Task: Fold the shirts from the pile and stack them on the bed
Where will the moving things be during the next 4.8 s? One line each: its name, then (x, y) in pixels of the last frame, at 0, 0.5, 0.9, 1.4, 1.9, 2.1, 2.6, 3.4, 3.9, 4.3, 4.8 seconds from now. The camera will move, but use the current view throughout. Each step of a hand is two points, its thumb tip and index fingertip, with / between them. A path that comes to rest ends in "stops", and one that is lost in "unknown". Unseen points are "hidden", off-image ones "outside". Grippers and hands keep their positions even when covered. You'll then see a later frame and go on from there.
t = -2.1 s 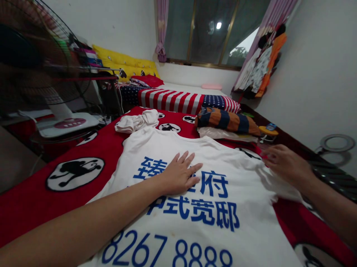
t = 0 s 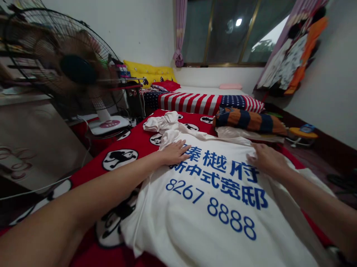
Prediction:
white T-shirt with blue print: (212, 197) (208, 192) (207, 191) (213, 196) (214, 198) (215, 197) (224, 210) (221, 203) (227, 206) (220, 207) (219, 197)
left hand: (189, 157)/(190, 147) (159, 146)/(160, 145) (170, 139)/(168, 142) (195, 143)/(199, 136) (156, 197)/(135, 201) (146, 209)/(132, 213) (151, 179)/(143, 187) (193, 213)/(185, 221) outside/(221, 256) (211, 180)/(218, 177) (209, 159)/(208, 144)
right hand: (248, 154)/(250, 145) (221, 172)/(220, 163) (221, 172)/(220, 163) (222, 172)/(221, 163) (222, 172)/(221, 164) (222, 172)/(221, 163) (189, 243)/(170, 223) (197, 140)/(198, 134) (216, 148)/(216, 144) (223, 144)/(219, 140) (224, 147)/(221, 146)

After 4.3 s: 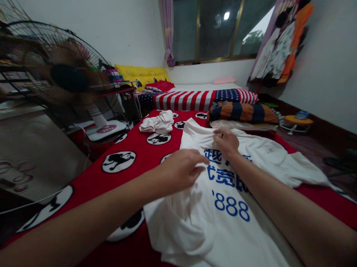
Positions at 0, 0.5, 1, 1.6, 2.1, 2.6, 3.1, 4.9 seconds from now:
white T-shirt with blue print: (218, 197) (217, 188) (216, 178) (211, 173) (215, 180) (219, 190) (217, 192) (226, 198)
left hand: (204, 171)/(212, 168) (205, 153)/(203, 139) (207, 154)/(202, 138) (206, 152)/(200, 138) (207, 153)/(204, 141) (206, 154)/(203, 141) (201, 149)/(200, 140) (207, 159)/(211, 150)
right hand: (217, 137)/(214, 133) (219, 140)/(217, 139) (193, 121)/(197, 124) (191, 124)/(192, 121) (195, 126)/(194, 125) (217, 136)/(224, 140) (223, 137)/(226, 136) unknown

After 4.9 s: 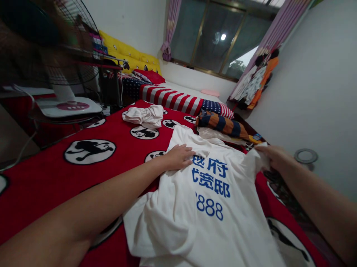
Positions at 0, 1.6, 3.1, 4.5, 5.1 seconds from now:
white T-shirt with blue print: (204, 199) (198, 199) (190, 188) (194, 198) (199, 197)
left hand: (192, 162)/(196, 153) (186, 151)/(191, 152) (200, 165)/(191, 144) (187, 158)/(187, 150) (144, 210)/(168, 205)

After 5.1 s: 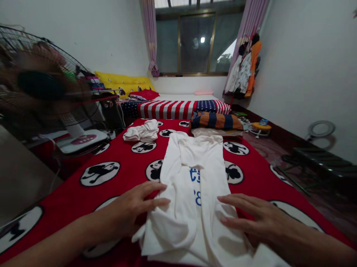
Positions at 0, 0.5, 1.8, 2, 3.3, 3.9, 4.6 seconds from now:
white T-shirt with blue print: (194, 193) (196, 153) (195, 152) (194, 156) (202, 175) (197, 172) (198, 172)
left hand: (148, 213)/(167, 205) (178, 135)/(184, 147) (182, 129)/(179, 132) (176, 129)/(172, 129) (186, 195)/(176, 192) (189, 134)/(183, 152) (187, 128)/(185, 136)
right hand: (245, 234)/(223, 221) (220, 143)/(218, 152) (213, 129)/(211, 130) (214, 132)/(215, 130) (181, 154)/(183, 152) (188, 143)/(190, 144) (193, 142)/(193, 145)

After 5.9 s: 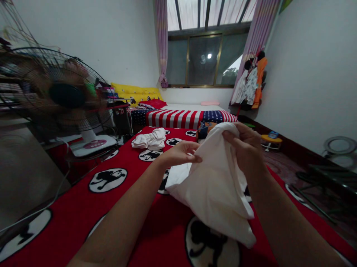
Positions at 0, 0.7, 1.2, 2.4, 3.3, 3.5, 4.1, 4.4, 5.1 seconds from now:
white T-shirt with blue print: (212, 185) (213, 186) (214, 187) (217, 181) (205, 190) (202, 187) (206, 193) (202, 191) (200, 187)
left hand: (206, 163)/(210, 155) (195, 184)/(196, 175) (222, 167)/(221, 150) (176, 184)/(174, 182) (157, 212)/(152, 205) unknown
right hand: (223, 132)/(223, 133) (235, 131)/(236, 130) (223, 130)/(221, 131) (245, 126)/(249, 127) (226, 149)/(225, 149) (235, 167)/(242, 173) (238, 174)/(236, 173) (219, 154)/(218, 153) (219, 147)/(218, 140)

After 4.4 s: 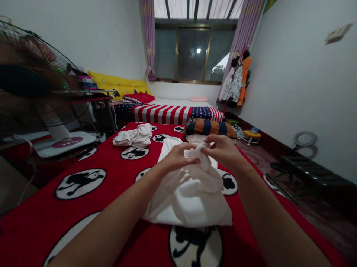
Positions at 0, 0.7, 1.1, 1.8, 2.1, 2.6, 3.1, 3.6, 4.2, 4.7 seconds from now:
white T-shirt with blue print: (189, 187) (186, 183) (186, 181) (186, 179) (187, 179) (188, 164) (187, 167) (188, 171) stops
left hand: (201, 161)/(200, 150) (195, 149)/(191, 151) (192, 140)/(189, 141) (172, 147)/(165, 152) (171, 160)/(163, 161) (168, 140)/(164, 134) (169, 158)/(164, 157) (161, 164)/(157, 164) (201, 165)/(198, 152) (191, 175)/(190, 159)
right hand: (205, 149)/(204, 148) (205, 142)/(204, 135) (189, 157)/(186, 151) (200, 147)/(198, 148) (202, 161)/(204, 161) (210, 144)/(213, 139) (206, 173)/(213, 175) (219, 182)/(225, 181) (216, 173)/(222, 174) (220, 177)/(225, 177)

